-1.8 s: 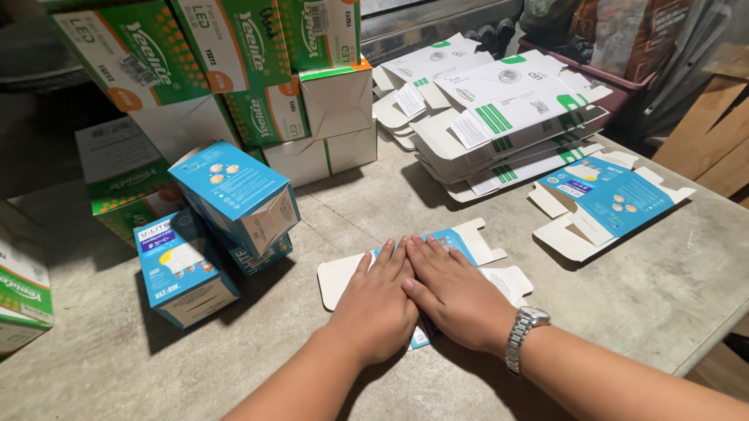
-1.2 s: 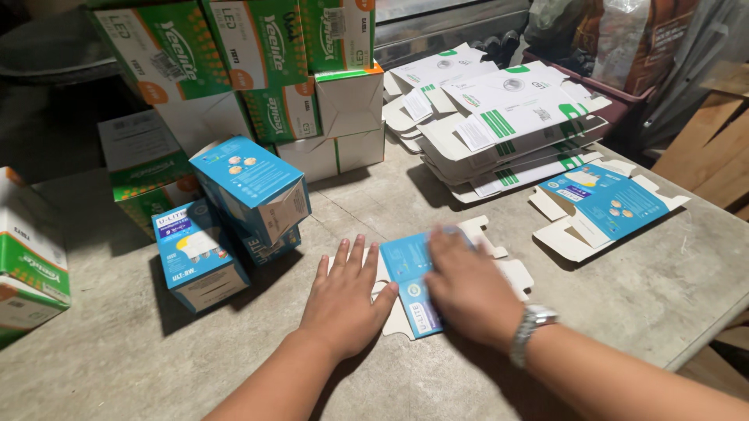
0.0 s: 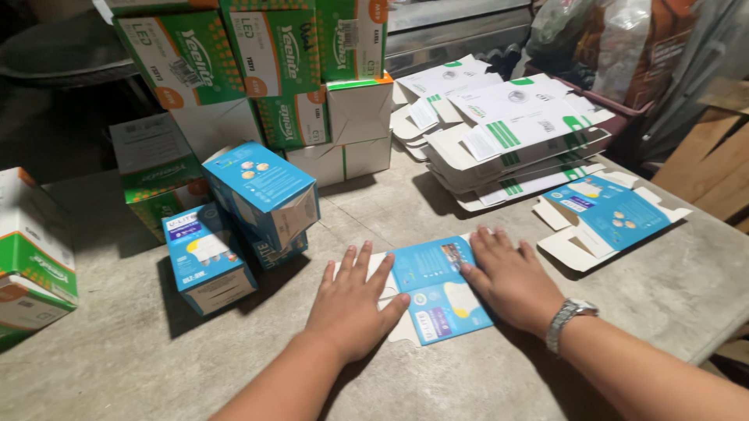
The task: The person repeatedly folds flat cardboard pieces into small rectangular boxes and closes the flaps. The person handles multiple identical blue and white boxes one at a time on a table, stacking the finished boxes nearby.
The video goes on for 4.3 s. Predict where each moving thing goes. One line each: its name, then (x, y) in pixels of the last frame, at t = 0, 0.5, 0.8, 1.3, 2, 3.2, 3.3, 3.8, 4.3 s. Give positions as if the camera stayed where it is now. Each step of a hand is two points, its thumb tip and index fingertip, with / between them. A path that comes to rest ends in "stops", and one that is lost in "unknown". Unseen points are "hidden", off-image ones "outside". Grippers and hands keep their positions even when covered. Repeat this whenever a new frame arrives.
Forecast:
blue and white light bulb carton: (438, 288) (446, 281) (450, 281) (453, 277) (432, 282) (432, 281) (428, 274) stops
left hand: (406, 299)/(388, 255) (448, 333)/(415, 245) (447, 337)/(426, 244) (450, 300)/(435, 241) (434, 285)/(421, 220) (421, 275)/(404, 240) (453, 301)/(436, 262) (398, 300)/(381, 263) (396, 299)/(380, 263)
right hand: (464, 270)/(475, 232) (480, 269)/(491, 235) (482, 260)/(498, 207) (483, 235)/(488, 191) (447, 275)/(443, 242) (452, 277)/(456, 240) (451, 277)/(457, 237) (451, 275)/(456, 237) (460, 287)/(449, 255)

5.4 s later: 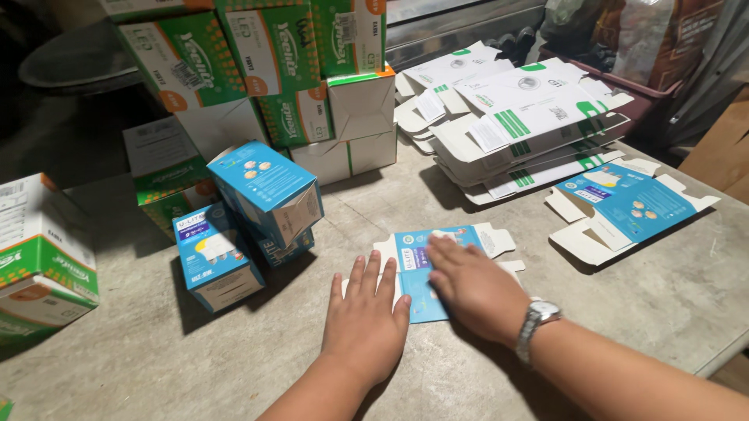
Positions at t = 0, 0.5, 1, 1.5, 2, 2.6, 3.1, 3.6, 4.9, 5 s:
blue and white light bulb carton: (426, 272) (426, 271) (433, 268) (437, 270) (435, 275) (449, 270) (450, 266) (443, 264) (443, 274) (443, 273)
left hand: (408, 300)/(390, 257) (411, 301)/(386, 260) (421, 298)/(386, 260) (422, 298)/(400, 250) (402, 286)/(383, 245) (440, 341)/(425, 229) (444, 320)/(431, 221) (436, 283)/(421, 208) (422, 279)/(414, 243) (423, 278)/(413, 242)
right hand: (434, 277)/(429, 250) (421, 285)/(419, 251) (435, 296)/(432, 254) (449, 289)/(450, 248) (471, 286)/(469, 245) (496, 269)/(520, 272) (500, 250)/(516, 233) (488, 239)/(498, 204) (470, 267)/(469, 232) (470, 264)/(475, 226)

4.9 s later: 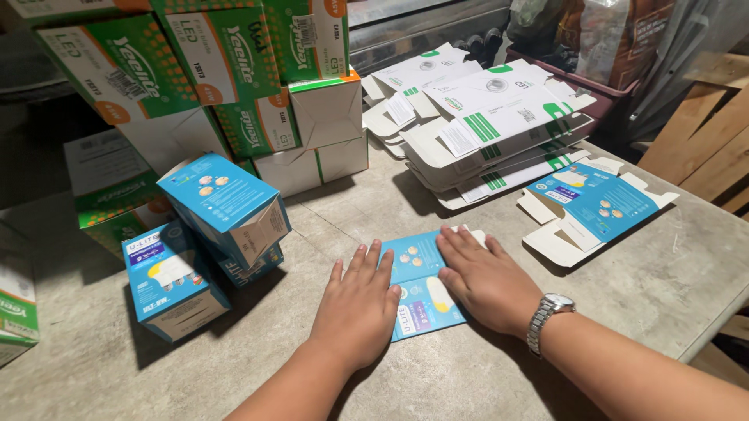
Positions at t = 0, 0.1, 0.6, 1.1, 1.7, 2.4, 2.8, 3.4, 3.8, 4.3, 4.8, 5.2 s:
blue and white light bulb carton: (418, 283) (417, 282) (415, 280) (421, 275) (428, 280) (439, 270) (433, 279) (431, 283) (430, 286) (413, 289) (411, 284) (419, 291)
left hand: (396, 290)/(386, 252) (396, 289)/(386, 252) (383, 288)/(374, 250) (425, 300)/(415, 260) (415, 325)/(380, 232) (420, 325)/(402, 237) (416, 311)/(382, 257) (409, 307)/(384, 243) (402, 299)/(401, 248) (405, 295)/(391, 249) (395, 285)/(371, 231) (395, 287)/(386, 250)
right hand: (444, 274)/(442, 238) (445, 271)/(448, 231) (448, 277)/(445, 237) (442, 281)/(443, 243) (458, 277)/(473, 240) (486, 241)/(484, 216) (466, 234)/(466, 211) (467, 270)/(456, 223) (463, 270)/(446, 234) (427, 290)/(425, 247) (441, 282)/(439, 236) (445, 292)/(443, 251)

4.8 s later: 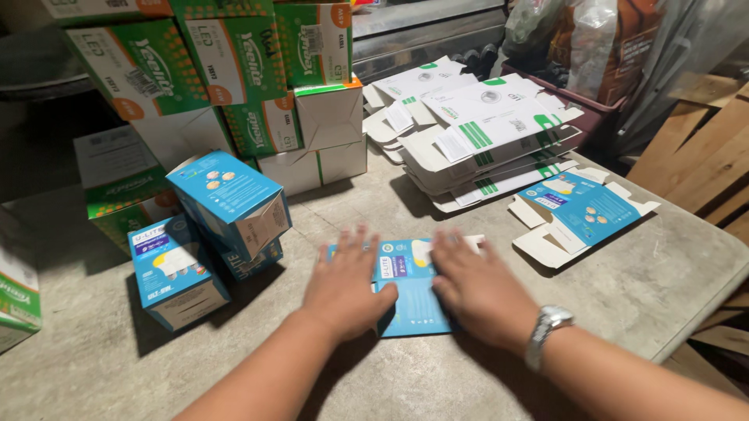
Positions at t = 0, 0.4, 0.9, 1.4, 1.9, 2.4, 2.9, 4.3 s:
blue and white light bulb carton: (410, 285) (417, 292) (415, 300) (421, 296) (427, 286) (437, 282) (435, 280) (419, 282)
left hand: (393, 286)/(372, 233) (394, 287)/(386, 252) (416, 305)/(414, 265) (413, 358)/(392, 252) (407, 348)/(406, 247) (437, 306)/(419, 257) (429, 297)/(408, 234) (422, 289)/(416, 252)
right hand: (438, 284)/(437, 240) (442, 293)/(441, 254) (430, 302)/(427, 263) (451, 283)/(459, 247) (469, 277)/(490, 284) (477, 256)/(473, 229) (465, 268)/(464, 240) (434, 292)/(436, 261)

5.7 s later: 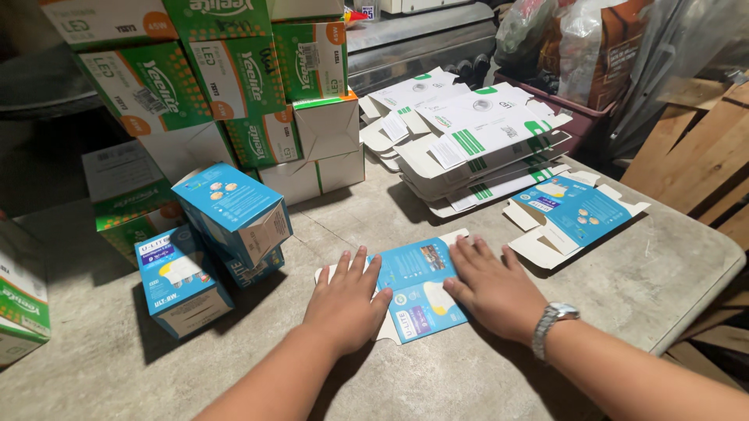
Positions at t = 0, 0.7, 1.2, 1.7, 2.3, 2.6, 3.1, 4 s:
blue and white light bulb carton: (417, 288) (428, 277) (425, 267) (424, 279) (426, 288) (419, 288) (414, 291) (399, 301)
left hand: (391, 292)/(375, 254) (428, 324)/(399, 249) (420, 276)/(404, 241) (412, 279)/(390, 241) (408, 282)/(402, 246) (411, 288)/(405, 252) (378, 290)/(365, 255) (354, 298)/(341, 262)
right hand: (447, 284)/(454, 244) (452, 264)/(468, 236) (454, 231)/(468, 202) (456, 261)/(457, 225) (456, 273)/(446, 238) (417, 288)/(412, 251) (446, 278)/(449, 243) (429, 293)/(426, 260)

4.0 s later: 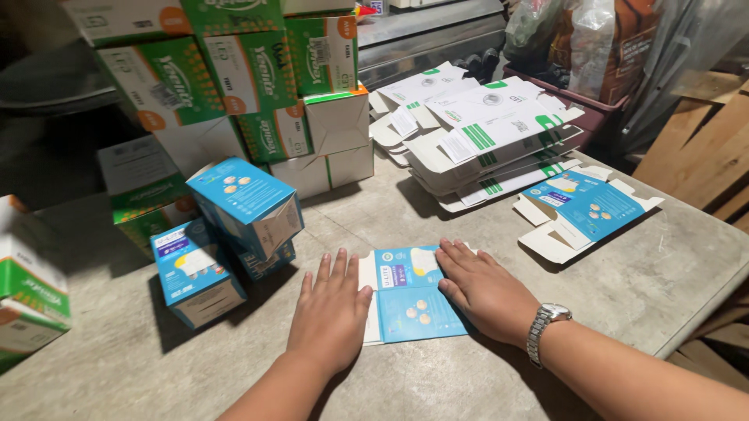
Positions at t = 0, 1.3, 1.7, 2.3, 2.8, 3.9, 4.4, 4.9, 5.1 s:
blue and white light bulb carton: (412, 291) (426, 299) (425, 303) (516, 229) (577, 209) (580, 207) (572, 208) stops
left hand: (368, 287)/(354, 252) (387, 296)/(372, 249) (387, 304)/(375, 258) (480, 203)/(465, 191) (546, 202)/(535, 186) (590, 223)/(569, 188) (563, 220)/(544, 195) (558, 222)/(539, 197) (553, 224)/(536, 200)
right hand: (443, 284)/(439, 252) (459, 289)/(482, 260) (460, 282)/(481, 249) (570, 207)/(574, 167) (618, 192)/(612, 166) (582, 207)/(573, 182) (584, 194)/(581, 172) (575, 207)/(569, 181) (582, 205)/(578, 177)

